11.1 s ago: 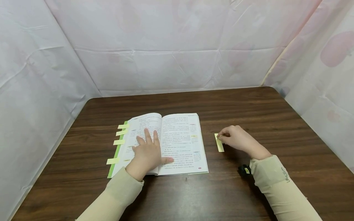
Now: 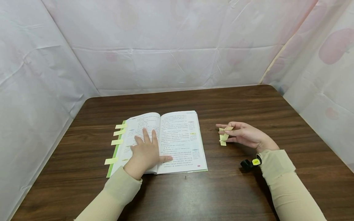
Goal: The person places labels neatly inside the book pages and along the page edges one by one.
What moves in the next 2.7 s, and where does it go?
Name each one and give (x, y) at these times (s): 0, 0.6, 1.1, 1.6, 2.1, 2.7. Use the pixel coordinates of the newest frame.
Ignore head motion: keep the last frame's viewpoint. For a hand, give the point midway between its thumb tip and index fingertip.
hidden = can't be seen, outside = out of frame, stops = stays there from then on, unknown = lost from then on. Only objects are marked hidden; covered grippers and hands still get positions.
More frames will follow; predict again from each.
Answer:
yellow sticky label strip: (226, 133) (223, 131) (222, 129) (217, 125) (216, 124) hidden
right hand: (227, 134) (224, 132) (223, 127) (223, 123) (219, 123) unknown

